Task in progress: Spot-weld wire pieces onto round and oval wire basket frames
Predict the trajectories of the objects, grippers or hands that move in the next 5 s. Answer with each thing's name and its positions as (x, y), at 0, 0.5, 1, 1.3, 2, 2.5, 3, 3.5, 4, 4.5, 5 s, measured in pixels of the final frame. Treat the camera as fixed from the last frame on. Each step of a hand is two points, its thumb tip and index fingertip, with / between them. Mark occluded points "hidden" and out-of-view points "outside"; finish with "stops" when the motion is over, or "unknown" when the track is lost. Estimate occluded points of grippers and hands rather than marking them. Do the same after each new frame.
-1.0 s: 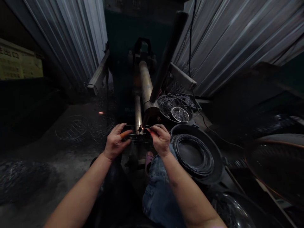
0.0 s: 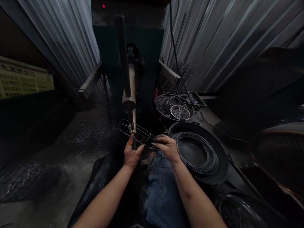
round wire basket frame: (138, 134) (132, 134) (131, 133) (132, 134) (130, 135) (130, 133) (134, 136) (131, 134) (134, 138) (133, 138) (130, 135)
left hand: (143, 144)/(134, 134) (137, 141)/(132, 135) (133, 138)/(130, 132) (135, 140)/(132, 133) (131, 137)/(128, 133) (130, 134)/(128, 133) (135, 141)/(133, 140) (131, 137)/(131, 137) (130, 145)/(125, 136) (138, 150)/(131, 136) (134, 145)/(127, 132)
right hand: (153, 143)/(154, 142) (142, 138)/(139, 140) (137, 134)/(136, 136) (140, 137)/(138, 137) (141, 139)/(137, 141) (139, 132)/(135, 134) (146, 147)/(147, 144) (141, 135)/(138, 139) (145, 145)/(146, 142) (143, 144)/(138, 145) (138, 134)/(134, 137)

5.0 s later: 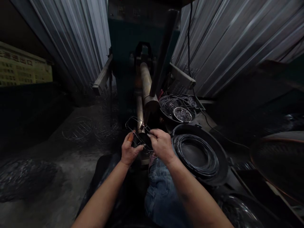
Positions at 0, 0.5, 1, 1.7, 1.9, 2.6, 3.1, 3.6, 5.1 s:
right hand: (151, 134)/(147, 137) (154, 137)/(152, 137) (157, 153)/(156, 152) (155, 150)/(155, 148) (153, 149)/(153, 149) (151, 137)/(148, 140) (154, 140)/(152, 140) (152, 146)/(152, 147) (150, 135)/(146, 137)

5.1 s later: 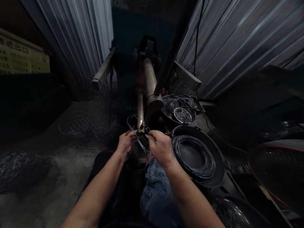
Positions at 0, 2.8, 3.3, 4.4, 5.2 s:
left hand: (137, 131)/(135, 131) (134, 133)/(135, 136) (144, 149)/(140, 134) (137, 141)/(132, 127) (140, 143)/(135, 129)
right hand: (150, 135)/(146, 138) (148, 132)/(145, 130) (155, 151)/(156, 144) (139, 120)/(145, 117) (140, 118)/(146, 116)

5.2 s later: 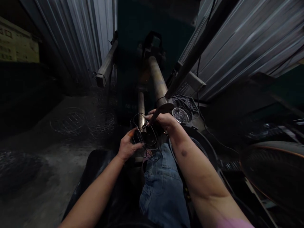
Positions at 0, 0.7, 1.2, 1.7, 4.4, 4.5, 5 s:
round wire basket frame: (146, 134) (154, 139) (160, 142) (146, 142) hidden hidden hidden
right hand: (145, 118)/(150, 116) (138, 196)/(136, 181) (144, 203)/(143, 180) (139, 207)/(137, 182) (123, 152)/(123, 145) (114, 143)/(113, 136) (112, 140)/(113, 134)

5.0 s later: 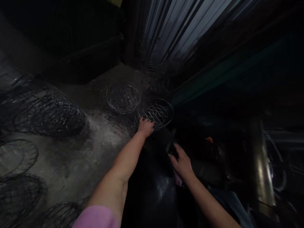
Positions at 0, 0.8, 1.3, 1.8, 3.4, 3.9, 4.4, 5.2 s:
round wire basket frame: (156, 113) hidden hidden hidden hidden hidden outside outside
left hand: (152, 129)/(155, 124) outside unknown
right hand: (171, 154)/(171, 143) outside outside outside outside outside outside unknown

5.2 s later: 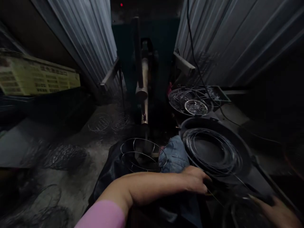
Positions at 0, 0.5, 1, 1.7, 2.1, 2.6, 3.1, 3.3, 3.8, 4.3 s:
round wire basket frame: (142, 156) (142, 156) (142, 156) (138, 155) (141, 131) (145, 127) (145, 124) stops
thin wire ring: (229, 192) (230, 189) (160, 150) (136, 150) (139, 124) (143, 121) (142, 118) (141, 116) (141, 116) (144, 121)
left hand: (205, 189)/(215, 184) (231, 227)/(238, 215) (142, 151)/(148, 142) (126, 154)/(127, 137) (129, 133)/(130, 121) (134, 131)/(137, 125) (134, 127)/(136, 122) (134, 126)/(136, 120) (134, 125)/(135, 119) (146, 137)/(143, 126)

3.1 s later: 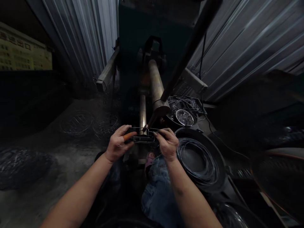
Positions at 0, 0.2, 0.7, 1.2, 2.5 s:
thin wire ring: (144, 130) (143, 128) (144, 127) (144, 132) (150, 135)
left hand: (133, 140)/(135, 133) (133, 138)/(135, 131) (133, 137)/(135, 130) (143, 151)/(142, 138) unknown
right hand: (155, 132)/(155, 133) (154, 130)/(155, 131) (154, 129)/(155, 131) (165, 137)/(165, 135) (160, 155)/(159, 153)

